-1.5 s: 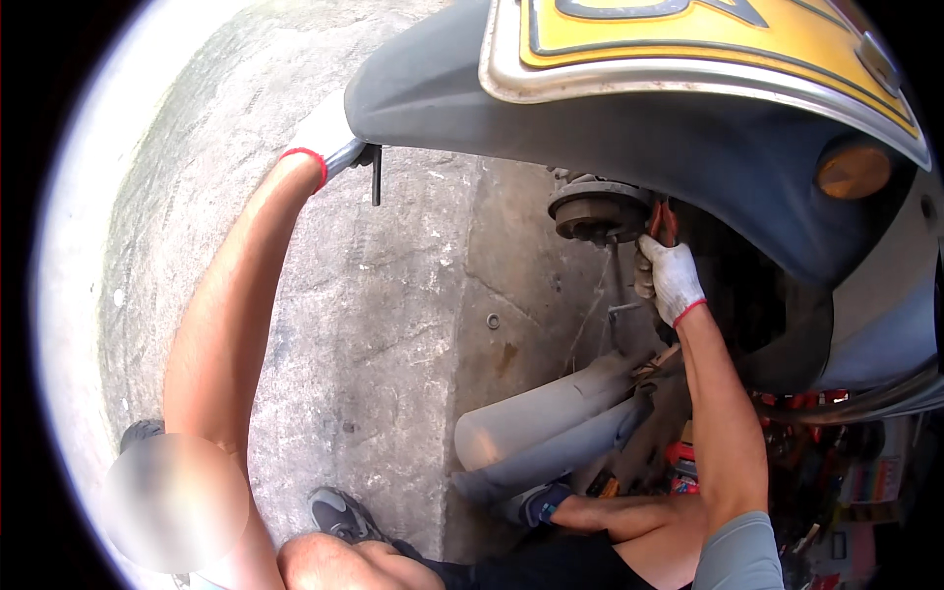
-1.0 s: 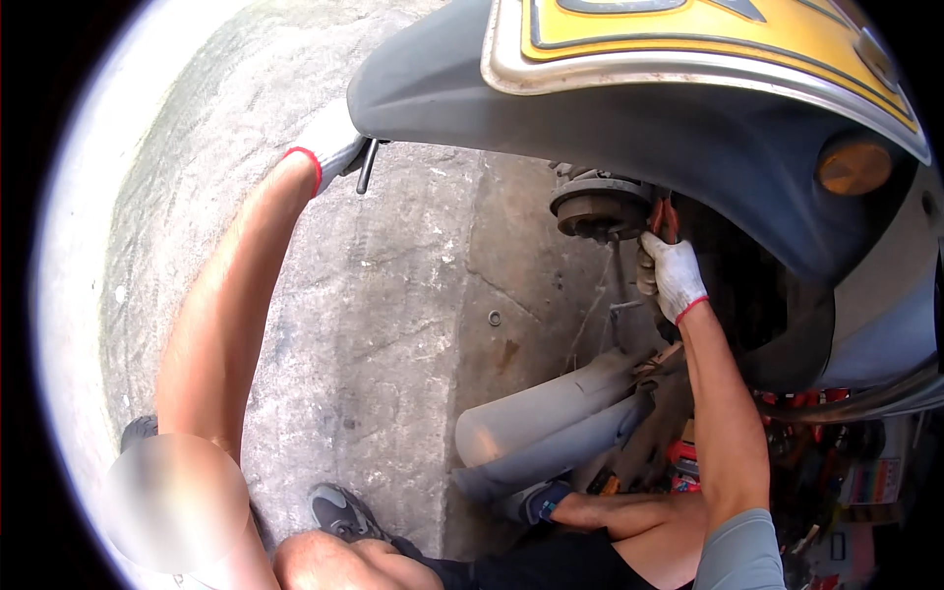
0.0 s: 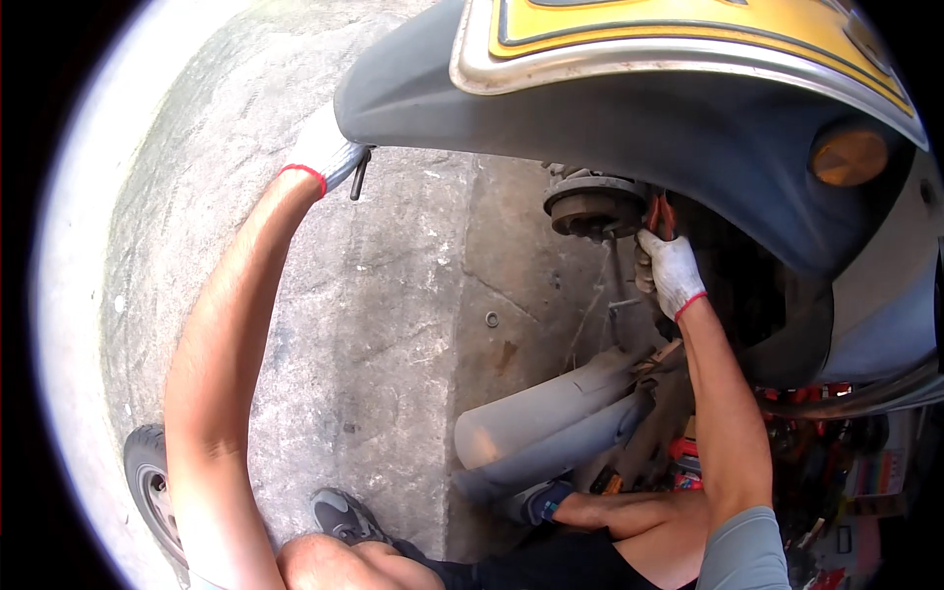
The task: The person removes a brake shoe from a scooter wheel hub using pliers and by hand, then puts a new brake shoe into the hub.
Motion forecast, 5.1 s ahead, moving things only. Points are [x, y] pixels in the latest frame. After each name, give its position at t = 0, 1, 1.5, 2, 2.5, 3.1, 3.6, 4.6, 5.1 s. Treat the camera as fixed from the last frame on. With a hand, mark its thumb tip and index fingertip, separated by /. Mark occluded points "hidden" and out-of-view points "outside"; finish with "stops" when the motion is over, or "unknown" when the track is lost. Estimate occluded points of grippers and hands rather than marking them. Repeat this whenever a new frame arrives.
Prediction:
metal T-handle socket wrench: [360, 171] [361, 170] [336, 148] [369, 169] [348, 169] [327, 118] [341, 129] [366, 146] [349, 146]
left hand: [377, 117]/[372, 113] [387, 131]/[374, 144] [351, 134]/[362, 119] [394, 125]/[376, 145] [365, 133]/[374, 97] [386, 118]/[383, 138] [390, 122]/[386, 122] [370, 110]/[373, 101] [361, 130]/[366, 111]

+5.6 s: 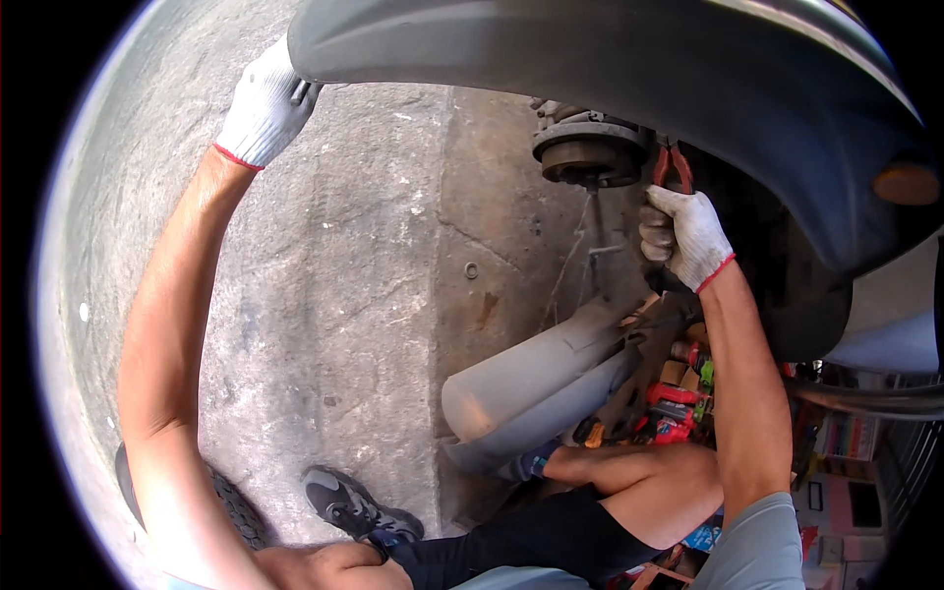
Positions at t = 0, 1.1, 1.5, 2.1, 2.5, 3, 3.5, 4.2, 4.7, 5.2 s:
metal T-handle socket wrench: [301, 91] [302, 86] [295, 60] [300, 48] [309, 69] [321, 93] [349, 87] [328, 116] [305, 85] [348, 118]
left hand: [310, 69]/[322, 45] [317, 67]/[320, 44] [310, 52]/[324, 20] [325, 62]/[326, 53] [367, 13]/outside [338, 45]/[335, 38] [358, 33]/[363, 21] [371, 50]/[362, 68] [354, 54]/[361, 32] [363, 40]/[361, 32]
right hand: [651, 190]/[663, 205] [643, 187]/[653, 204] [647, 190]/[662, 204] [652, 190]/[663, 204] [644, 188]/[655, 205] [639, 182]/[647, 199] stops

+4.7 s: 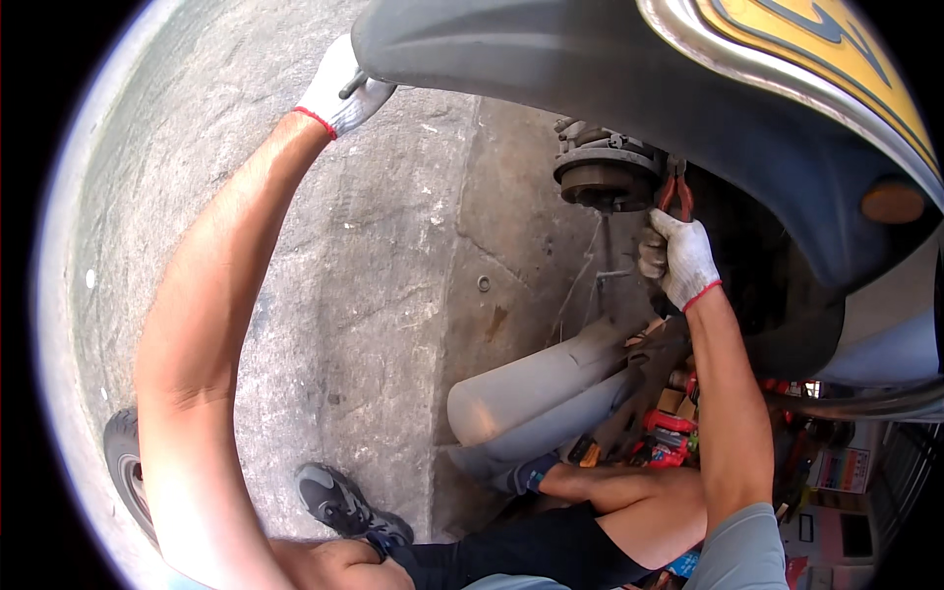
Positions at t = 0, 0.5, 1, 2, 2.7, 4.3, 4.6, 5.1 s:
metal T-handle socket wrench: [352, 86] [391, 122] [370, 99] [361, 109] [386, 98] [373, 139] [366, 111] [361, 127]
left hand: [403, 63]/[410, 43] [414, 51]/[410, 43] [382, 66]/[390, 41] [391, 74]/[394, 74] [407, 38]/[412, 32] [417, 60]/[404, 63] [381, 67]/[379, 58] [405, 88]/[402, 72]

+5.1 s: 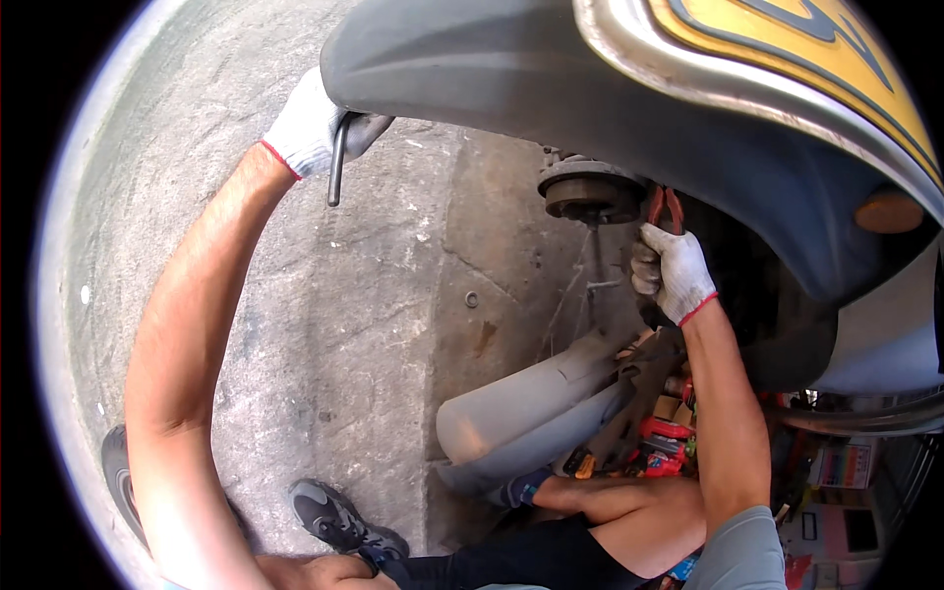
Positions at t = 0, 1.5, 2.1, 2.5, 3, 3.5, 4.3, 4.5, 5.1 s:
metal T-handle socket wrench: [339, 147] [334, 123] [362, 138] [346, 156] [342, 125] [362, 115] [343, 138] [310, 78] [353, 149]
left hand: [382, 106]/[379, 90] [351, 84]/[350, 53] [383, 75]/[389, 85] [387, 77]/[372, 96] [363, 99]/[380, 77] [367, 49]/[377, 40] [379, 110]/[387, 87] [379, 70]/[380, 66] [389, 80]/[382, 99]
right hand: [642, 229]/[654, 245] [636, 221]/[646, 240] [633, 220]/[639, 236] [633, 221]/[639, 238] [636, 220]/[646, 239] [635, 221]/[643, 238] [636, 223]/[647, 242] [631, 223]/[641, 241] [632, 221]/[636, 236]

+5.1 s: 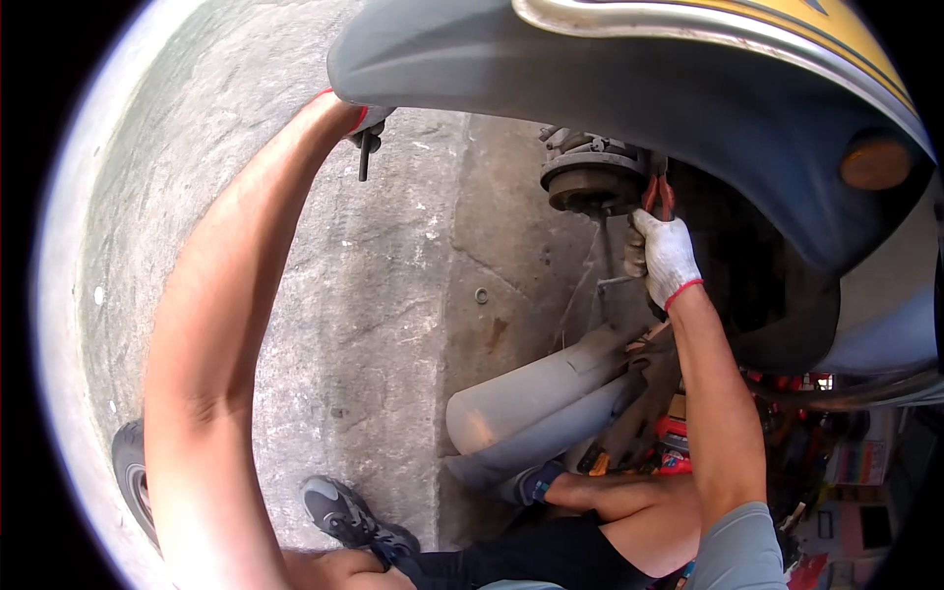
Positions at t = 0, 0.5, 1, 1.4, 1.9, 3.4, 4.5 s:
metal T-handle socket wrench: [364, 152] [351, 137] [354, 158] [364, 130] [348, 157] [381, 125] [321, 106]
left hand: [396, 86]/[390, 104] [364, 118]/[358, 61] [394, 109]/[394, 102] [377, 72]/[382, 75] [383, 95]/[376, 113] [362, 102]/[363, 107] [368, 82]/[372, 91]

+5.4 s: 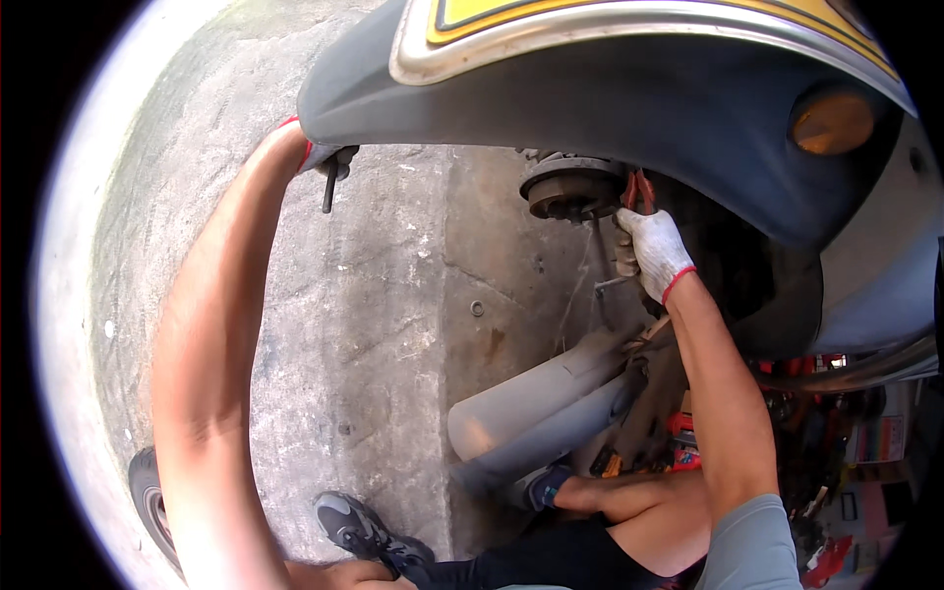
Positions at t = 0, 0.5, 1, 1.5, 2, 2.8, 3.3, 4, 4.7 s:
metal T-handle socket wrench: [330, 183] [320, 157] [336, 195] [298, 162] [317, 168] [332, 148] [331, 197] [416, 216] [344, 204]
left hand: [364, 122]/[360, 135] [353, 126]/[356, 103] [347, 112]/[350, 134] [317, 105]/[314, 120] [330, 83]/[341, 95] [336, 74]/[340, 70] [362, 122]/[352, 144] [359, 162]/[358, 170] [277, 198]/[276, 185]

